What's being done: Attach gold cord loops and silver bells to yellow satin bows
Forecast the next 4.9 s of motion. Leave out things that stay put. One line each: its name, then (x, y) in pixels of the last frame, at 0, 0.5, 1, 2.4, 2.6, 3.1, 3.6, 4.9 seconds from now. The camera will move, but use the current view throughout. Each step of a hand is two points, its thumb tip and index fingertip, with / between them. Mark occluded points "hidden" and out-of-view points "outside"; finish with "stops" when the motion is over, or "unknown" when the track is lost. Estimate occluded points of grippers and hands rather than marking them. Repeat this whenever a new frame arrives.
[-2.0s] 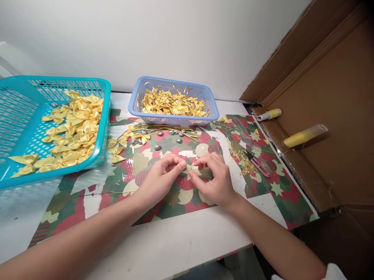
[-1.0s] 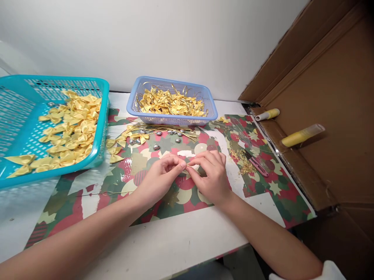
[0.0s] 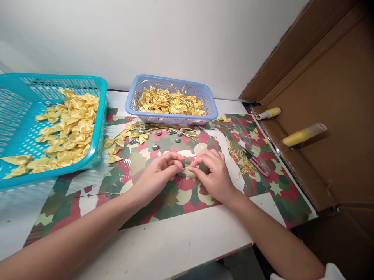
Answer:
left hand: (185, 164)/(186, 162) (191, 166)/(187, 173) (185, 160)/(184, 165) (185, 162)/(184, 162) (184, 162)/(183, 163) (184, 161)/(182, 162) (185, 163)/(184, 165) (180, 164)/(174, 175)
right hand: (190, 166)/(194, 171) (189, 167)/(193, 172) (191, 167)/(195, 172) (187, 174)/(183, 176) (190, 170)/(188, 176) (210, 179)/(212, 188) (195, 169)/(198, 179) (185, 180)/(187, 174)

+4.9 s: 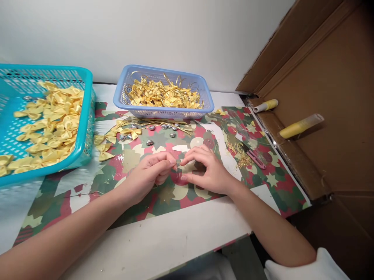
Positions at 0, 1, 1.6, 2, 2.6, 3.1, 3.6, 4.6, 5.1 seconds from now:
thin gold cord: (176, 166) (186, 169) (182, 168) (183, 169) (182, 168) (182, 168) (182, 168) (183, 165) (181, 164)
left hand: (175, 160)/(169, 171) (188, 172)/(187, 174) (185, 170)/(182, 178) (184, 168)/(183, 175) (184, 167)/(181, 166) (183, 167)/(181, 168) (183, 166)/(181, 170) (185, 165)/(183, 171) (185, 163)/(181, 169)
right hand: (180, 176)/(182, 169) (189, 167)/(189, 172) (185, 167)/(186, 170) (182, 170)/(187, 172) (183, 168)/(187, 173) (183, 168)/(187, 174) (184, 165)/(189, 172) (187, 160)/(189, 167) (181, 165)/(187, 168)

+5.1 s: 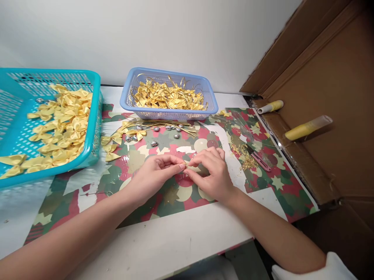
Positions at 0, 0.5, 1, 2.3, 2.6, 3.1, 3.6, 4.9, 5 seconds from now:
right hand: (186, 167)/(192, 170) (189, 167)/(190, 169) (193, 167)/(194, 172) (193, 169)/(194, 171) (189, 166)/(189, 170) (191, 166)/(195, 171) stops

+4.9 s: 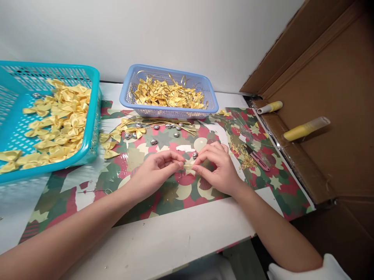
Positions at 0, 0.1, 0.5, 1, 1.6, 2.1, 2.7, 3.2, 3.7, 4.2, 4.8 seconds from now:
thin gold cord: (188, 166) (188, 166) (188, 165) (185, 166) (187, 166) (184, 166) (181, 168) (184, 170) (189, 174) (190, 174) (184, 172)
left hand: (186, 162)/(185, 166) (186, 162)/(185, 163) (184, 161)/(183, 163) (183, 162)/(182, 164) (182, 162)/(181, 165) (182, 162)/(180, 166) (181, 160)/(182, 164) (183, 162)/(182, 164) (185, 172)/(174, 185) stops
right hand: (191, 165)/(197, 170) (192, 165)/(199, 169) (198, 163)/(202, 168) (194, 173)/(194, 166) (198, 165)/(199, 171) (193, 172)/(191, 167) (183, 178)/(185, 174) (188, 169)/(193, 178) (194, 172)/(203, 180) (203, 166)/(209, 176) (186, 179)/(189, 177)

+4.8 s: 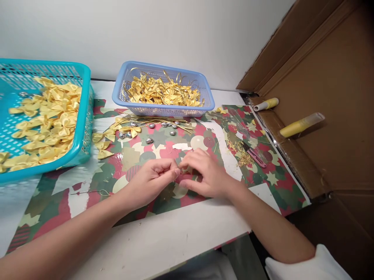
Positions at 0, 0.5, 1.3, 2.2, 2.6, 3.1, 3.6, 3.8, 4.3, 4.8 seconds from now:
thin gold cord: (179, 170) (180, 168) (180, 165) (180, 163) (182, 166) (183, 167) (167, 152) (167, 152) (166, 152) hidden
pink thread snips: (253, 156) (253, 156) (270, 137) (197, 171) (195, 171) (193, 171) (188, 183) (187, 181) (243, 143) (242, 149)
left hand: (180, 169)/(168, 183) (180, 166)/(171, 181) (181, 163)/(176, 177) (179, 163)/(181, 174) (183, 166)/(184, 178) (184, 168)/(186, 179) (166, 151)/(166, 163) (168, 151)/(163, 162) (168, 150)/(166, 160) unknown
right hand: (182, 177)/(185, 175) (241, 135)/(244, 140) (260, 129)/(265, 138) (194, 161)/(200, 183) (190, 162)/(196, 181) (189, 163)/(196, 181) (184, 183)/(174, 169) (192, 183)/(179, 171) (241, 146)/(244, 143) (136, 220)/(129, 243)

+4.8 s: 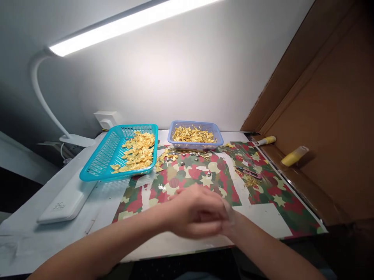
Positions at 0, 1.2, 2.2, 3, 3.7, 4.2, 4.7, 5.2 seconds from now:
yellow satin bow: (158, 166) (180, 183) (195, 180) (192, 180) (193, 181) (194, 183) stops
left hand: (226, 224)/(225, 238) (174, 193)/(178, 182) (196, 180)/(188, 180) (192, 179)/(192, 174) (193, 180)/(194, 175) (194, 181)/(195, 178) stops
right hand: (190, 184)/(183, 202) (199, 180)/(196, 187) (199, 172)/(199, 178) (200, 183)/(198, 188) (200, 183)/(199, 190) (200, 182)/(199, 189) (198, 183)/(200, 190) (197, 184)/(199, 191)

